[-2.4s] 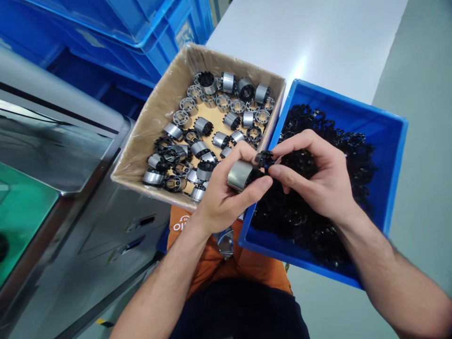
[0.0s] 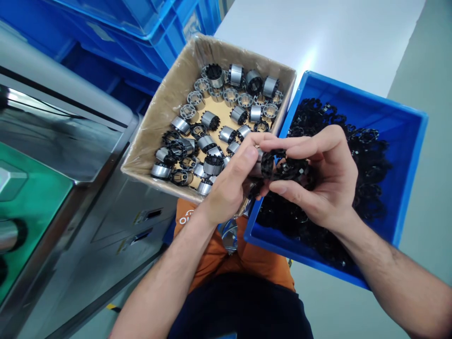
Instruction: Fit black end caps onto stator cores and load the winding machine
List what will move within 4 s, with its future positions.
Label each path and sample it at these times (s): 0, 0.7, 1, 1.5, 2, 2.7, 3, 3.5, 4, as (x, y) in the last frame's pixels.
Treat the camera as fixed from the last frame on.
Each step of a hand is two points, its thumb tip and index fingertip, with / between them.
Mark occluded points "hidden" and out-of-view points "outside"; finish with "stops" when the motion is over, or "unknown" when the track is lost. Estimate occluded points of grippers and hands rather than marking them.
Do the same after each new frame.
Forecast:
silver stator core: (258, 164) (242, 163) (261, 163) (264, 165) (264, 164) hidden hidden hidden hidden
silver stator core: hidden hidden (252, 188) (253, 188) (253, 188) (194, 147) (234, 150) (251, 172) (254, 171)
black plastic end cap: (268, 165) (255, 164) (274, 165) (274, 165) (275, 166) hidden hidden hidden hidden
black plastic end cap: hidden hidden hidden hidden hidden (283, 165) (271, 162) (261, 171) (261, 172)
left hand: (256, 142)/(278, 152) (281, 164)/(265, 159) (263, 149)/(277, 150) (263, 154)/(280, 144) (263, 149)/(283, 150) (242, 149)/(218, 101) (238, 121)/(238, 135) (245, 147)/(272, 163) (249, 145)/(271, 168)
right hand: (262, 193)/(286, 161) (267, 178)/(277, 154) (275, 161)/(279, 158) (279, 159)/(274, 161) (278, 161)/(272, 162) (265, 173)/(281, 157) (266, 185)/(275, 165) (252, 195)/(265, 166) (253, 193)/(261, 172)

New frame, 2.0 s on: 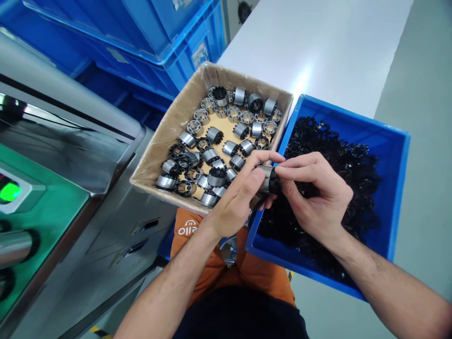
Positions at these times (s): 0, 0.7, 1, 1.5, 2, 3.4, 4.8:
silver stator core: (256, 201) (203, 163) (238, 165) (254, 185) (256, 184) (253, 178) (260, 181)
black plastic end cap: hidden (283, 179) (273, 178) (264, 185) (263, 185) (258, 178) (266, 183)
left hand: (265, 166)/(282, 165) (246, 165)/(225, 122) (244, 142)/(242, 151) (249, 164)/(273, 177) (253, 162)/(272, 181) (253, 160)/(265, 171) (258, 162)/(273, 173)
right hand: (278, 175)/(273, 177) (266, 186)/(281, 172) (268, 198)/(276, 180) (255, 207)/(267, 181) (256, 205)/(264, 186) (264, 199)/(276, 177) (269, 180)/(265, 178)

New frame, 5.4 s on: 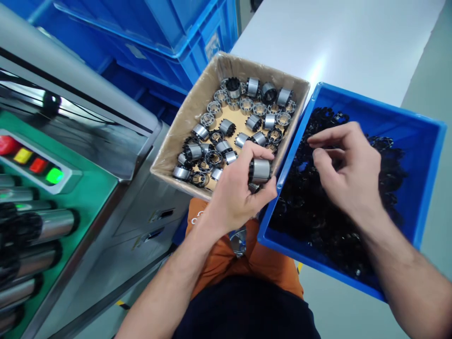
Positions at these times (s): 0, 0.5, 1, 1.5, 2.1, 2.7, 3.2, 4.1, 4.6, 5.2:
silver stator core: hidden hidden (245, 105) (264, 163) (267, 173) (273, 177) (271, 173) (275, 174) (269, 167) (278, 179)
silver stator core: hidden hidden (236, 79) (265, 189) (268, 193) (272, 197) (271, 194) hidden hidden hidden
black plastic end cap: hidden hidden (295, 198) (323, 159) (291, 171) (288, 176) (283, 176) (286, 174) (278, 168) (289, 180)
left hand: (281, 178)/(272, 156) (216, 118)/(214, 113) (258, 100)/(243, 95) (284, 153)/(275, 145) (294, 168)/(278, 164) (272, 162)/(285, 164) (280, 165)/(290, 151) (282, 166)/(293, 152) (275, 151)/(282, 152) (282, 174)/(295, 164)
right hand: (305, 158)/(298, 149) (288, 195)/(283, 179) (301, 209)/(287, 198) (309, 169)/(311, 162) (279, 192)/(293, 170) (288, 170)/(285, 163) (287, 172)/(282, 170) (291, 167)/(289, 154) (284, 184)/(298, 167) (290, 176)/(284, 172)

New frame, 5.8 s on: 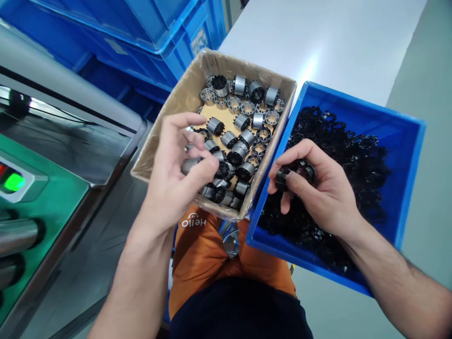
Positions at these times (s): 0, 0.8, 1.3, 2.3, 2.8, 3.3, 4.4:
silver stator core: (192, 168) (257, 174) (263, 175) (260, 173) (257, 178) hidden hidden
black plastic end cap: (285, 177) (268, 173) (274, 178) (269, 174) (270, 175) hidden hidden
left hand: (229, 159)/(211, 128) (253, 159)/(271, 160) (262, 164)/(278, 169) (254, 156)/(273, 161) (279, 181)/(283, 159) (225, 115)/(215, 88) (182, 135)/(180, 111)
right hand: (273, 168)/(277, 164) (265, 170)/(271, 164) (278, 171)/(264, 163) (272, 173)/(269, 171) (272, 177)/(262, 177) (263, 110)/(254, 86) (206, 144)/(202, 120)

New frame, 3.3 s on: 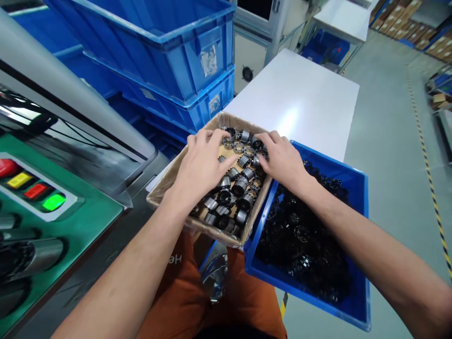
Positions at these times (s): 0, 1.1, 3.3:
left hand: (234, 158)/(229, 139) (200, 170)/(202, 152) outside
right hand: (262, 156)/(256, 140) (218, 178)/(217, 160) unknown

